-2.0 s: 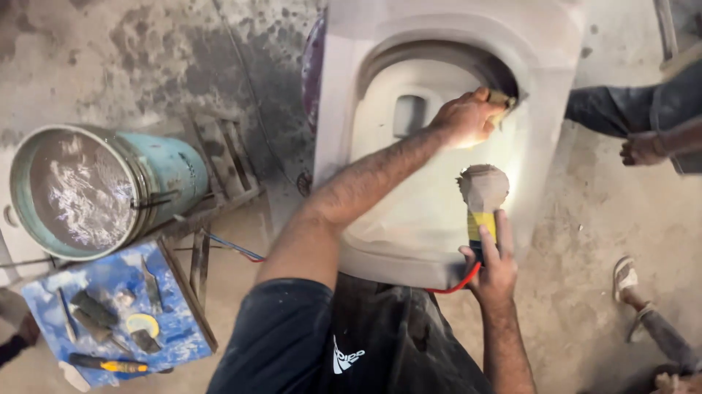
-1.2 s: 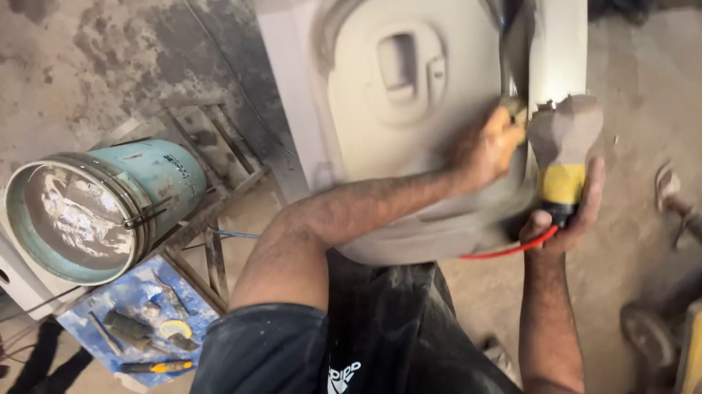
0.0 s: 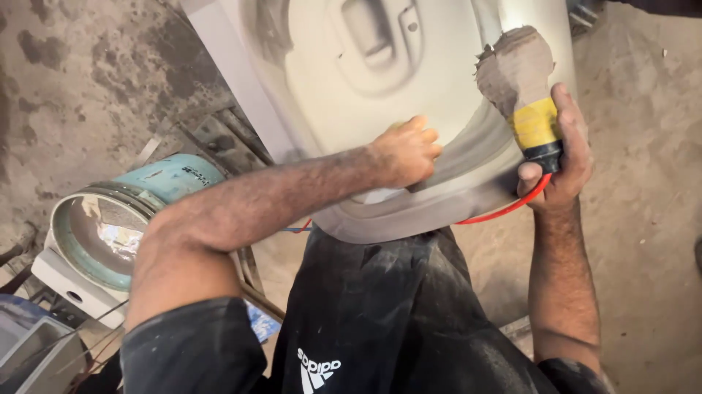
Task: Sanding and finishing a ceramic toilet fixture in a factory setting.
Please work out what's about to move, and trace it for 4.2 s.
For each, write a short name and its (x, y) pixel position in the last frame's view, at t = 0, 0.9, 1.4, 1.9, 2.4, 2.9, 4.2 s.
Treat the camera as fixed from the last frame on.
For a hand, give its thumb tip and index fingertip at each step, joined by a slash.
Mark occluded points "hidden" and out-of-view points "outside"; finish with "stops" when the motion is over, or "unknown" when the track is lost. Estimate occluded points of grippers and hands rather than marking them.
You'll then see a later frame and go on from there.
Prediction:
yellow-brown sponge: hidden (436, 137) (412, 181) (356, 89) (161, 249) (180, 254) outside
yellow work lamp with red cord: (528, 101) (555, 105) (576, 100) (545, 122) (472, 139) (422, 166) (482, 64)
grey ceramic toilet: (389, 60) (389, 60) (389, 60) (389, 60) (389, 60) (389, 60) (368, 26)
left hand: (417, 172)/(416, 167) (400, 154)/(418, 144) (393, 184)/(402, 177) (360, 115)/(364, 112) (171, 253)/(156, 254) (186, 248)/(178, 249) outside
right hand: (522, 172)/(568, 116) (543, 177)/(603, 124) (569, 174)/(625, 113) (542, 184)/(583, 122) (470, 185)/(502, 132) (458, 225)/(465, 156) (453, 136)/(507, 82)

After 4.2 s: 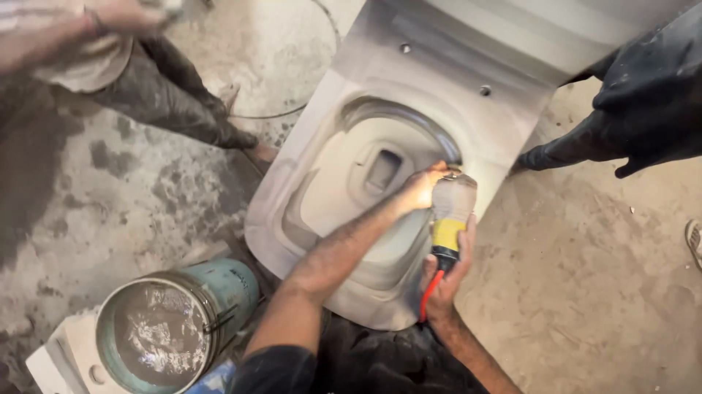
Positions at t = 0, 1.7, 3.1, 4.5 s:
yellow-brown sponge: (451, 171) hidden (427, 143) (387, 142)
yellow work lamp with red cord: (450, 217) (373, 203) (449, 248) (444, 187)
grey ceramic toilet: (378, 181) (379, 162) stops
right hand: (431, 257)/(464, 230) (381, 237)/(385, 212) (429, 287)/(453, 271) (429, 229)/(431, 203)

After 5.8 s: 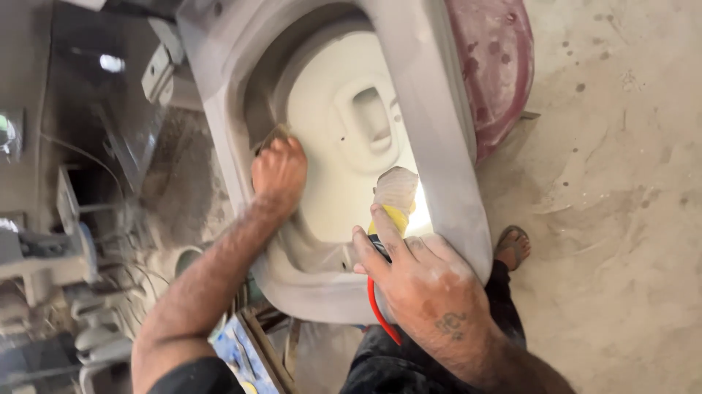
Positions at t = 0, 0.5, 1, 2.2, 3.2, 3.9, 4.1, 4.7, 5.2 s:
yellow-brown sponge: (275, 139) (200, 227) (131, 307) (163, 291) (287, 174) (290, 163) (281, 189) (295, 173) (275, 198)
yellow work lamp with red cord: (392, 206) (376, 313) (304, 307) (305, 244) (240, 221) (234, 226) (240, 225) (237, 230) (236, 233)
grey ceramic toilet: (351, 131) (351, 131) (351, 131) (287, 195) (129, 257) stops
left hand: (292, 162)/(288, 149) (355, 256)/(348, 247) (234, 237)/(236, 229) (142, 288)/(149, 269) (281, 169)/(273, 166) (278, 164)/(267, 160) (268, 179)/(273, 170) (283, 172)/(280, 164) (265, 190)/(271, 182)
right hand: (363, 265)/(366, 228) (363, 364)/(373, 334) (313, 347)/(321, 317) (305, 296)/(326, 247) (260, 262)/(246, 227) (249, 263)/(248, 225) (253, 262)/(250, 225) (251, 268)/(249, 230) (251, 270)/(246, 234)

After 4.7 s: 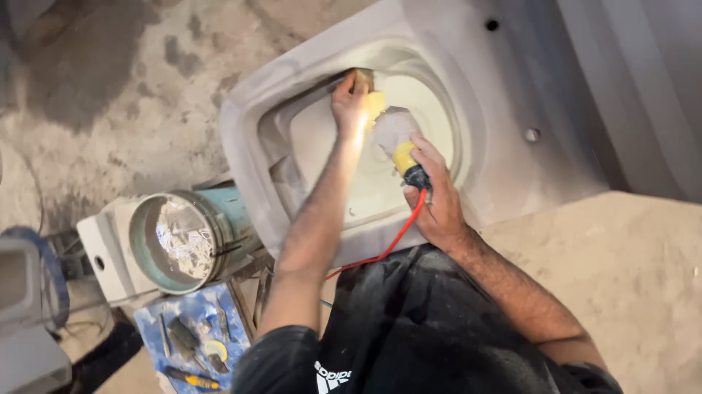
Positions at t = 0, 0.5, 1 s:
yellow-brown sponge: (369, 95) (340, 110) (309, 136)
left hand: (360, 88)/(357, 76) (335, 96)/(342, 91) (295, 141)/(300, 117)

